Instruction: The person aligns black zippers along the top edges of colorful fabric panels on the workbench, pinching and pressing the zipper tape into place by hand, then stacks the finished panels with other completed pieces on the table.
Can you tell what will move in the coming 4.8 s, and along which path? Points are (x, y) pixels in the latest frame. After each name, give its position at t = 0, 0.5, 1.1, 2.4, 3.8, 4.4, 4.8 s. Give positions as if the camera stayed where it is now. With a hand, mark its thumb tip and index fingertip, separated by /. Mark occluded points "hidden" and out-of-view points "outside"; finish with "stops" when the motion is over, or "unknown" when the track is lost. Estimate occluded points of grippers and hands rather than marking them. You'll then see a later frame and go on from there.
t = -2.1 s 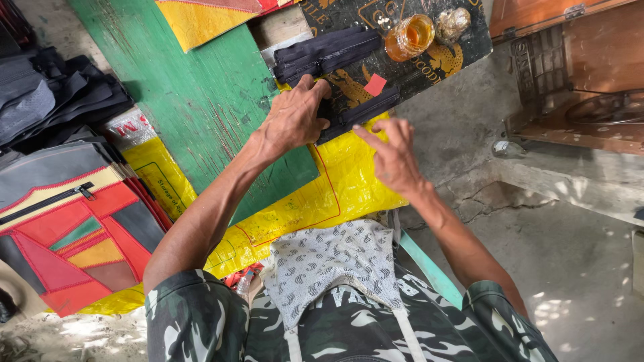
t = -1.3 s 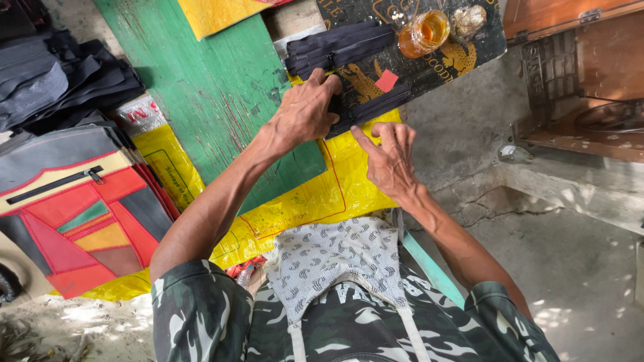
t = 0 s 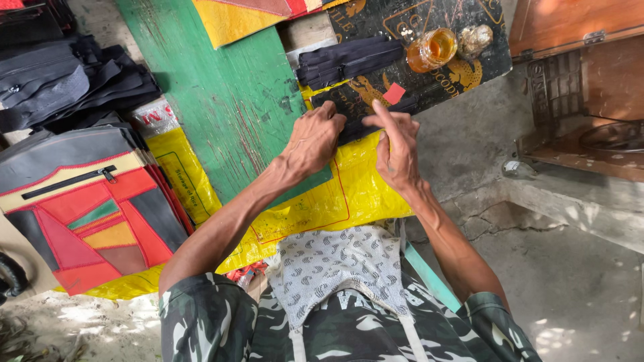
black zipper: (370, 121) (366, 125) (387, 114) (376, 120) stops
left hand: (330, 133)/(336, 127) (338, 137)/(342, 129) (328, 98)/(330, 75) (346, 138)/(359, 123) (337, 146)/(370, 130) stops
right hand: (383, 135)/(375, 102) (384, 120)/(378, 94) (394, 114)/(420, 69) (408, 113)/(436, 80) (392, 126)/(434, 101) (470, 83)/(456, 58) (453, 70)/(435, 55)

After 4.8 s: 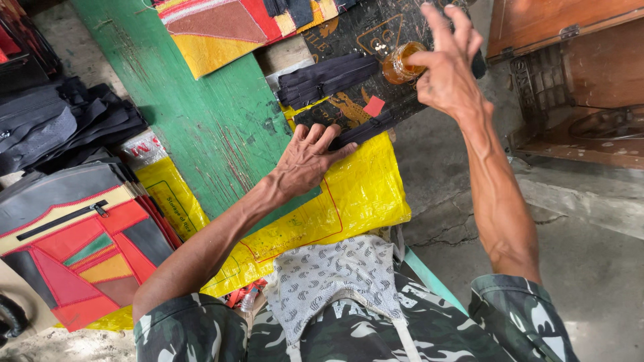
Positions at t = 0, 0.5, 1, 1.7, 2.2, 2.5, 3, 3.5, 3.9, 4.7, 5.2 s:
left hand: (324, 159)/(356, 143) (322, 160)/(354, 143) (322, 160)/(356, 143) (318, 159)/(352, 134) (305, 120)/(309, 97) (307, 120)/(310, 95) (308, 121)/(310, 97) (310, 124)/(311, 96) stops
right hand: (430, 79)/(411, 66) (446, 91)/(424, 68) (406, 150)/(401, 129) (396, 148)/(393, 125) (373, 163)/(368, 138) (350, 181)/(339, 153) (346, 185)/(334, 158) (349, 185)/(331, 156) (349, 182)/(332, 156) (348, 187)/(332, 156) (413, 115)/(405, 107)

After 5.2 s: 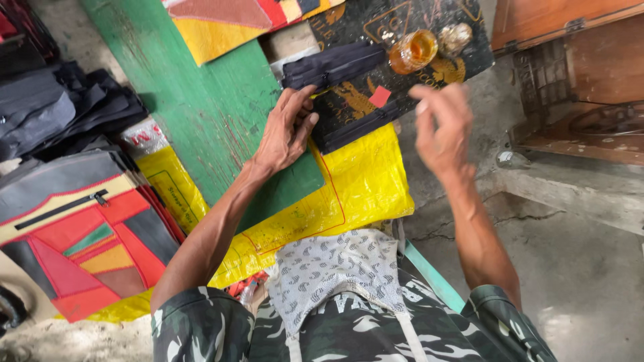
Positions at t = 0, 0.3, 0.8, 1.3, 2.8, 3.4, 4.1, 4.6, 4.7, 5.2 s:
black zipper: (358, 129) (358, 129) (358, 129) (358, 129) (358, 129) (358, 129) (358, 129) (358, 129) (354, 130) (315, 36)
left hand: (312, 117)/(314, 89) (315, 118)/(315, 88) (316, 122)/(316, 90) (317, 124)/(316, 91) (319, 127)/(318, 90) (317, 126)/(317, 92) (318, 128)/(318, 94) (320, 127)/(320, 93) (321, 127)/(319, 92) (265, 112)/(247, 85)
right hand: (420, 106)/(412, 97) (445, 74)/(428, 63) (423, 123)/(408, 109) (415, 134)/(402, 116) (365, 168)/(346, 143) (349, 176)/(329, 147) (381, 118)/(393, 84) (384, 119)/(402, 84) (385, 118)/(402, 85) outside

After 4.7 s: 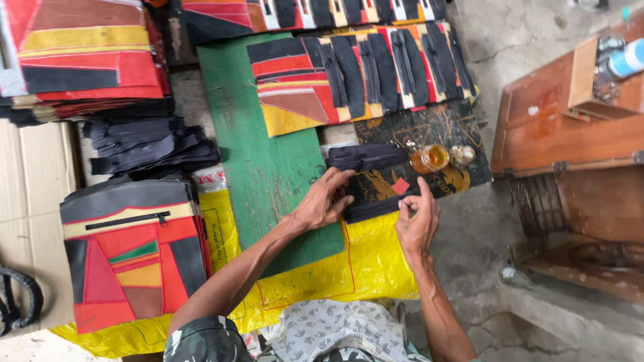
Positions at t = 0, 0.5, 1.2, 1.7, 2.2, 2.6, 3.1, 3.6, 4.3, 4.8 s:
black zipper: (376, 208) (368, 133) outside outside outside hidden hidden hidden hidden hidden
black zipper: hidden hidden hidden hidden hidden hidden hidden hidden (350, 155) (380, 150)
left hand: (348, 200)/(353, 173) (309, 179)/(299, 157) (313, 202)/(303, 182) (319, 206)/(307, 187) (313, 200)/(306, 184) (291, 192)/(275, 207) (223, 157)/(209, 141) (232, 160)/(222, 146) (336, 170)/(336, 154) (377, 169)/(371, 137)
right hand: (401, 205)/(420, 181) (402, 101)/(425, 99) outside outside outside (292, 69)/(287, 53) (303, 165)/(298, 145) (359, 166)/(359, 146) (358, 165)/(351, 139) (388, 151)/(412, 121)

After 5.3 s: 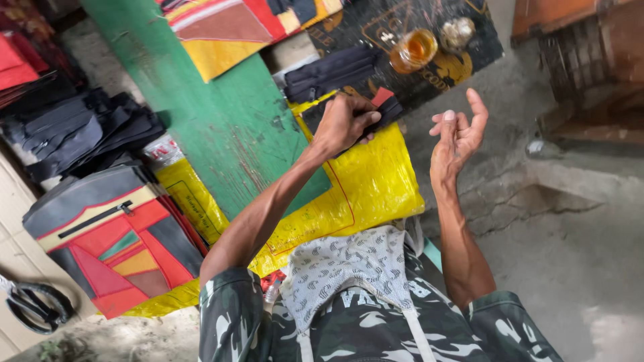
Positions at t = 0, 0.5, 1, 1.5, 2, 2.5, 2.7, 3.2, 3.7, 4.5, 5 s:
black zipper: (378, 118) (384, 122) (382, 120) (374, 123) (372, 125) stops
left hand: (378, 113)/(376, 117) (390, 114)/(386, 112) (379, 122)/(376, 115) (345, 141)/(339, 130) (346, 143)/(341, 130) (348, 142)/(338, 127) (341, 142)/(327, 126) (343, 141)/(336, 118) (344, 141)/(338, 118) (344, 142)/(339, 117) (340, 138)/(336, 117)
right hand: (445, 111)/(469, 89) (421, 126)/(440, 103) (417, 126)/(432, 100) (399, 119)/(433, 96) (389, 123)/(430, 94) (366, 136)/(419, 95) (353, 145)/(407, 96) (387, 126)/(435, 87) (443, 86)/(446, 55) (455, 76)/(433, 56) (441, 133)/(437, 108)

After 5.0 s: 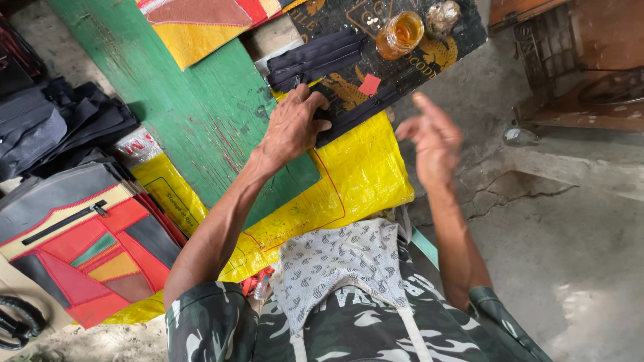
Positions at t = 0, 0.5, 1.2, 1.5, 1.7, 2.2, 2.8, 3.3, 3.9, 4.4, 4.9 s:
right hand: (430, 119)/(425, 95) (401, 124)/(399, 100) (383, 137)/(378, 111) (358, 154)/(348, 128) (353, 160)/(339, 135) (366, 154)/(356, 124) (356, 164)/(337, 135) (377, 141)/(360, 129) (440, 49)/(419, 47) (413, 114)/(397, 94) (415, 115)/(402, 95)

